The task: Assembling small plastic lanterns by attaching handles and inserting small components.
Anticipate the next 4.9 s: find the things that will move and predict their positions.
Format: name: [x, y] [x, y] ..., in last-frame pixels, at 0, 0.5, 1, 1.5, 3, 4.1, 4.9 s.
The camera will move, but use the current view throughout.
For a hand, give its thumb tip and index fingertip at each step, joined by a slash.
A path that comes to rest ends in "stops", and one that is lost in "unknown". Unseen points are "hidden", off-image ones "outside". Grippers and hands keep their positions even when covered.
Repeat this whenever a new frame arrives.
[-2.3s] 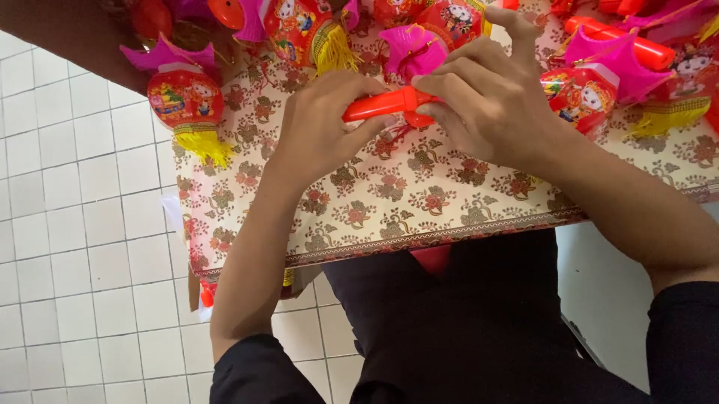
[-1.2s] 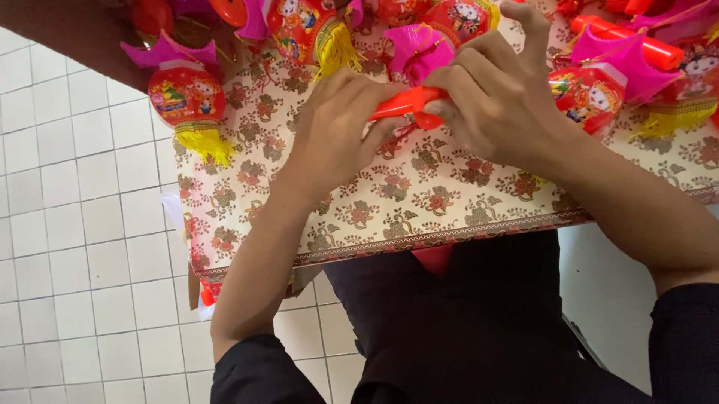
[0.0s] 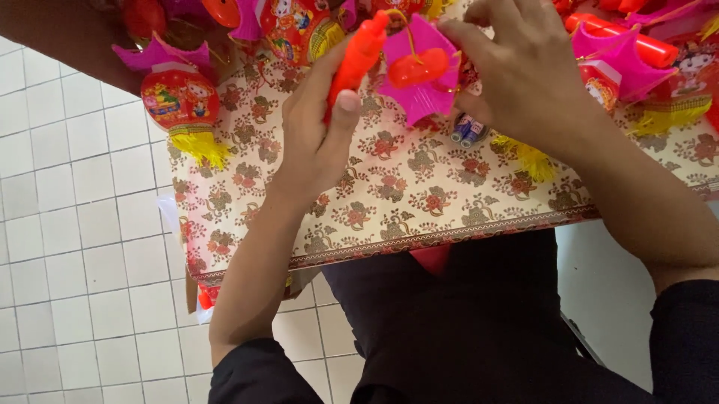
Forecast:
red lantern with pink roof and yellow tassel: [425, 76] [422, 81] [413, 107] [423, 86] [382, 53] [408, 95] [369, 121]
red plastic lantern handle: [354, 65] [323, 40] [302, 59] [301, 60] [282, 79] [318, 78] [237, 35]
left hand: [348, 98]/[359, 39] [318, 77]/[338, 34] [288, 65]/[336, 66] [343, 96]/[333, 79] [364, 111]/[300, 43] [381, 144]/[338, 104] [292, 150]/[256, 75]
right hand: [458, 88]/[449, 24] [449, 68]/[437, 32] [457, 90]/[465, 118] [441, 96]/[447, 69] [479, 113]/[472, 117] [553, 28]/[522, 65] [475, 100]/[470, 80]

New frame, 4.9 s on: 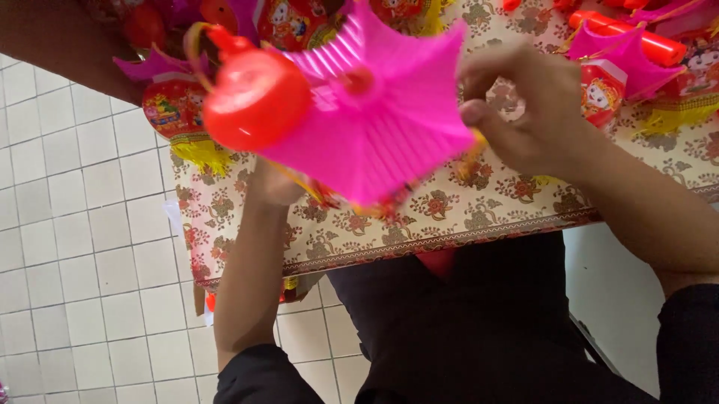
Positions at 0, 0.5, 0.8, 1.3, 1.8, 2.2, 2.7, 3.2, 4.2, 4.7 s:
red lantern with pink roof and yellow tassel: [365, 129] [444, 195] [432, 199] [374, 165] [385, 72] [391, 66] [415, 65] [402, 69] [351, 57] [380, 99]
red plastic lantern handle: [230, 47] [361, 105] [353, 99] [293, 41] [293, 85] [296, 96] [336, 123] [304, 108] [254, 81] [248, 68]
left hand: [289, 159]/[251, 86] [371, 223]/[415, 125] [357, 227]/[408, 129] [367, 174]/[372, 89] [368, 120]/[339, 59] [379, 115]/[325, 65] [429, 133]/[348, 75] [408, 121]/[309, 76] [329, 107]/[277, 63] [354, 147]/[308, 50]
right hand: [472, 107]/[467, 85] [447, 138]/[441, 127] [460, 97]/[457, 101] [450, 89]/[441, 76] [527, 64]/[528, 68] [448, 112]/[452, 128] [443, 140]/[448, 150] [422, 151]/[420, 157] [423, 146]/[429, 159] [449, 109]/[435, 106]

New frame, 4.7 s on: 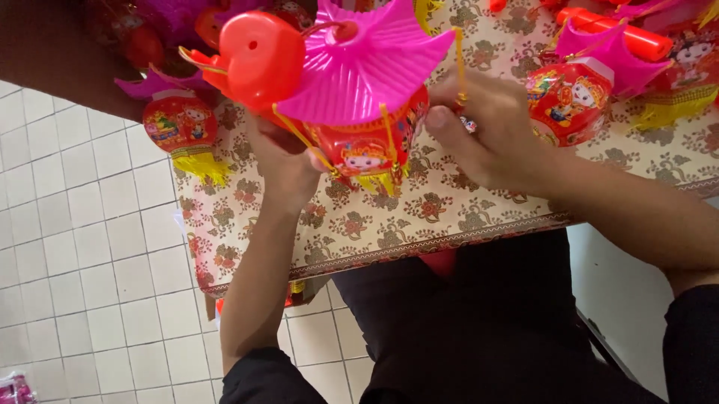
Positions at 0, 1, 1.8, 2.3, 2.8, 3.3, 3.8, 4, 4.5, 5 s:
red lantern with pink roof and yellow tassel: [362, 107] [327, 131] [306, 73] [361, 82] [318, 67] [354, 71] [331, 64] [339, 66] [339, 68] [362, 103]
red plastic lantern handle: [230, 84] hidden [216, 88] [268, 95] [245, 105] [281, 109] [264, 108] [266, 108] [256, 113] [274, 125]
left hand: [337, 155]/[290, 63] [315, 146]/[301, 72] [248, 125]/[247, 78] [326, 125]/[306, 76] [275, 113]/[262, 94] [328, 113]/[302, 101] [301, 108]/[267, 71] [319, 107]/[276, 64] [334, 130]/[281, 74] [310, 144]/[285, 72]
right hand: [430, 114]/[418, 111] [406, 150]/[419, 156] [387, 180]/[400, 187] [401, 160]/[415, 184] [388, 161]/[379, 172] [399, 139]/[380, 128] [383, 164]/[393, 170] [384, 160]/[377, 122] [381, 171]/[388, 187] [387, 181]/[408, 151]

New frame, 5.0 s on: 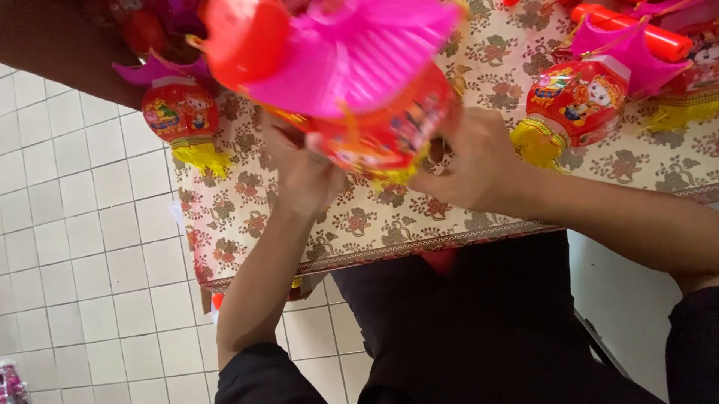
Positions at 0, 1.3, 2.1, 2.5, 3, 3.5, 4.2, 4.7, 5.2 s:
red lantern with pink roof and yellow tassel: [371, 95] [341, 98] [444, 85] [477, 92] [507, 55] [492, 50] outside outside outside
red plastic lantern handle: [281, 116] hidden [306, 96] [265, 100] [318, 146] [267, 78] hidden outside outside
left hand: [318, 137]/[293, 60] [314, 153]/[318, 97] [332, 103]/[338, 86] [302, 118]/[320, 77] [362, 174]/[360, 117] [330, 96]/[300, 50] [560, 7]/outside outside outside
right hand: [393, 177]/[416, 146] [396, 187]/[420, 191] [443, 158]/[509, 48] [444, 128]/[578, 32] [442, 102]/[592, 45] [445, 116]/[537, 12] outside outside outside

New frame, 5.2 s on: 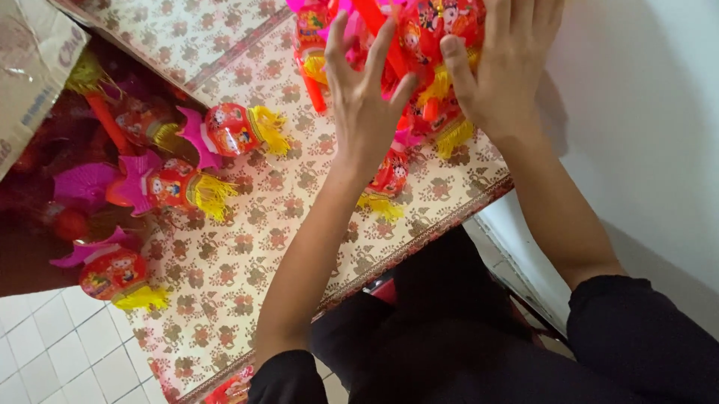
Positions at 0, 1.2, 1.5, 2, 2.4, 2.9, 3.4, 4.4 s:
red plastic lantern handle: [382, 34] [254, 212] stops
red lantern with pink roof and yellow tassel: [172, 184] [172, 184] [175, 165] [156, 187] [175, 202] [227, 158] [242, 163] [221, 157]
red plastic lantern handle: hidden hidden hidden hidden [188, 198] [193, 196] [247, 218] [244, 224]
left hand: [414, 69]/[390, 17] [175, 184]/[182, 183] [170, 203]/[183, 201] [107, 233]/[89, 218] [196, 202]/[154, 182] [194, 210]/[189, 183] [252, 228]/[244, 207] [248, 231]/[246, 223]
right hand: [448, 39]/outside [210, 195]/[197, 172] [195, 192]/[165, 165] [170, 221]/[129, 164] [203, 213]/[162, 157] [264, 186]/[217, 127] [288, 162]/[240, 144] [242, 215]/[239, 210]

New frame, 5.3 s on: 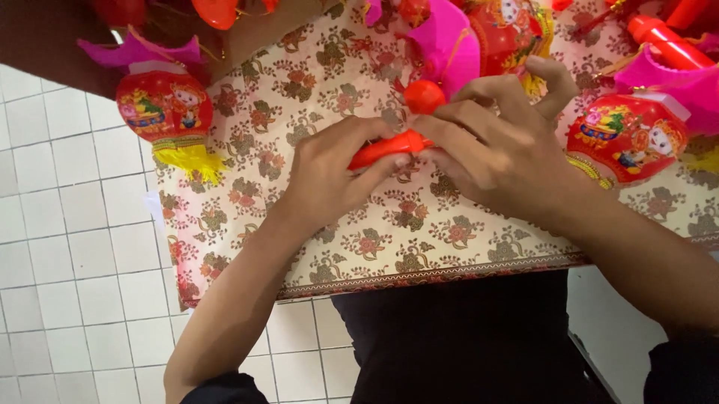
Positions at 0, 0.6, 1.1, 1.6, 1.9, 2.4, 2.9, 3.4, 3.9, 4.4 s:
red plastic lantern handle: [389, 149] [394, 155] [394, 161] [396, 157] [394, 160] [391, 161] [399, 152] [393, 150] [388, 173] [376, 150]
left hand: [404, 155]/[397, 135] [409, 167]/[400, 139] [407, 178]/[401, 145] [399, 165]/[402, 134] [404, 172]/[402, 137] [416, 193]/[398, 150] [399, 159]/[406, 134] [402, 159]/[402, 132] [389, 148]/[403, 173] [396, 172]/[404, 133]
right hand: [412, 133]/[418, 125] [425, 125]/[418, 131] [432, 123]/[416, 144] [434, 120]/[411, 141] [415, 138]/[415, 140] [415, 136]/[411, 141] [414, 140]/[410, 135] [410, 136]/[410, 137] [445, 103]/[446, 114] [436, 143]/[420, 146]

